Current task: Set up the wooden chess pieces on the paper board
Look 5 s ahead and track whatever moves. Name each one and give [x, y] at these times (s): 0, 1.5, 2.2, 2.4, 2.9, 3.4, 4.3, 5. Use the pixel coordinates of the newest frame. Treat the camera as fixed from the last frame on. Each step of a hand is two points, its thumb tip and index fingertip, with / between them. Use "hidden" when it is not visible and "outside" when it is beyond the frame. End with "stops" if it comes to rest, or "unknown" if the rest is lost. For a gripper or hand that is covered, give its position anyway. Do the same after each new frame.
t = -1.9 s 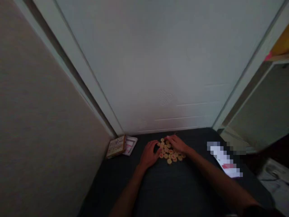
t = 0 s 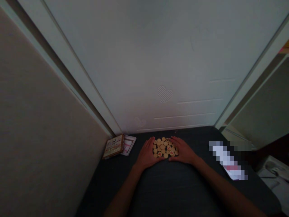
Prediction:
round wooden chess piece: hidden [170, 148] [177, 145] [179, 144] [179, 144] [181, 144] [186, 145] [185, 146]
left hand: [163, 159]/[155, 138] [146, 154]/[147, 155] stops
right hand: [171, 161]/[169, 140] [171, 152]/[169, 150] [177, 148]/[175, 143] [178, 146]/[177, 141] [178, 147]/[178, 143] [179, 146]/[178, 143] [186, 145]/[185, 144] [185, 144]/[184, 144]

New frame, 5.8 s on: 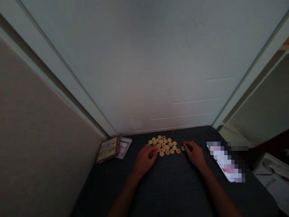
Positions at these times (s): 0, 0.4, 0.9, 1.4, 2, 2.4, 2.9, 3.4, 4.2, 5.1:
round wooden chess piece: hidden [159, 146] [158, 146] [147, 148] [146, 148] [145, 153] [145, 154] [145, 151] [140, 148] [143, 149]
left hand: [157, 152]/[158, 151] [160, 148]/[158, 146] [159, 149]/[158, 146] [149, 151]/[148, 147] [148, 150]/[146, 145] [145, 148]/[146, 152] [143, 147]/[145, 145] [144, 148]/[148, 152] [141, 148]/[140, 147] [143, 149]/[142, 149]

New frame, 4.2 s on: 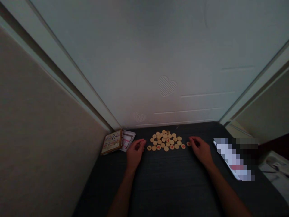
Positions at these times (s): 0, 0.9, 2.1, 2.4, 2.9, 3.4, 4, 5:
round wooden chess piece with red character: [183, 146] [183, 146] [184, 147] [186, 147] [188, 148] [191, 150] stops
left hand: [145, 142]/[144, 140] [147, 143]/[146, 143] [146, 145]/[147, 144] [147, 148]/[147, 143] [148, 152]/[148, 146] [148, 153]/[148, 144] stops
right hand: [190, 140]/[190, 139] [190, 140]/[189, 139] [185, 147]/[184, 141] [186, 149]/[186, 139] [189, 150]/[185, 143] [191, 153]/[189, 144] [193, 151]/[190, 145] [193, 150]/[190, 144]

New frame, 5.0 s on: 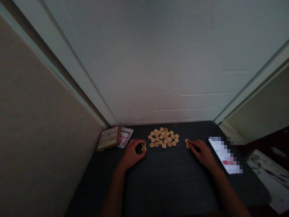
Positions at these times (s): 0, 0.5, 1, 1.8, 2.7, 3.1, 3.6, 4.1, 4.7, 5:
round wooden chess piece with red character: [169, 144] [169, 144] [167, 143] [163, 142] [162, 141] [162, 142] [184, 144] stops
left hand: [144, 150]/[145, 142] [147, 150]/[145, 141] [147, 151]/[145, 142] [144, 146]/[145, 143] stops
right hand: [190, 147]/[187, 141] [184, 143]/[182, 139] [166, 142]/[165, 140] [163, 145]/[161, 142] [162, 144]/[161, 141] [163, 143]/[162, 141] [185, 147]/[183, 143] [185, 149]/[183, 147] [184, 150]/[183, 147] [174, 159]/[170, 154]

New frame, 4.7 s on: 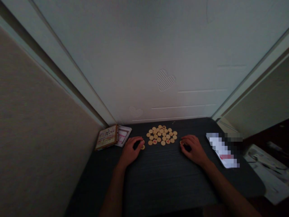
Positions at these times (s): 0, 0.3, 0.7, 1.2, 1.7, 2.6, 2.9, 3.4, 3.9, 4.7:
round wooden chess piece with red character: [155, 142] [155, 142] [154, 142] [156, 145] [157, 148] [144, 143] [147, 146] stops
round wooden chess piece: [163, 143] [163, 143] [163, 142] [164, 145] [164, 149] [167, 147] [166, 146] [166, 146] [166, 147] [171, 146]
round wooden chess piece: [150, 143] [150, 143] [150, 143] [150, 143] [150, 143] [150, 143] [150, 143] [150, 143] [153, 145] [162, 149]
left hand: [143, 143]/[143, 140] [143, 143]/[143, 139] [154, 147]/[156, 143] [156, 148]/[158, 146] [158, 150]/[159, 149] [145, 145]/[144, 141] [148, 149]/[147, 144] [150, 148]/[149, 144] [155, 147]/[153, 146] [161, 154]/[166, 151]
right hand: [182, 147]/[181, 144] [172, 155]/[168, 151] [165, 155]/[161, 148] [166, 153]/[162, 147] [166, 154]/[163, 151] [169, 152]/[164, 148] [169, 152]/[164, 147] [170, 152]/[164, 147] [170, 151]/[164, 148] [172, 147]/[169, 144]

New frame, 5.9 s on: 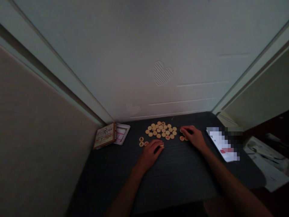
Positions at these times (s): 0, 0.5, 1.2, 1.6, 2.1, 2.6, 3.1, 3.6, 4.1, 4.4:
round wooden chess piece: [162, 145] [161, 145] [161, 144] [161, 144] [160, 143] [158, 141] [160, 142] [149, 136] [145, 136] [145, 136]
left hand: [162, 148]/[164, 145] [162, 147]/[164, 144] [162, 147]/[164, 144] [161, 147]/[164, 144] [161, 146]/[163, 143] [160, 144]/[159, 140] [160, 142]/[160, 139] [150, 138]/[148, 134] [146, 137]/[145, 135] [147, 137]/[145, 136]
right hand: [182, 130]/[181, 128] [180, 131]/[179, 131] [180, 132]/[179, 131] [177, 139]/[177, 132] [178, 138]/[177, 133] [180, 134]/[179, 132] [182, 132]/[181, 131] stops

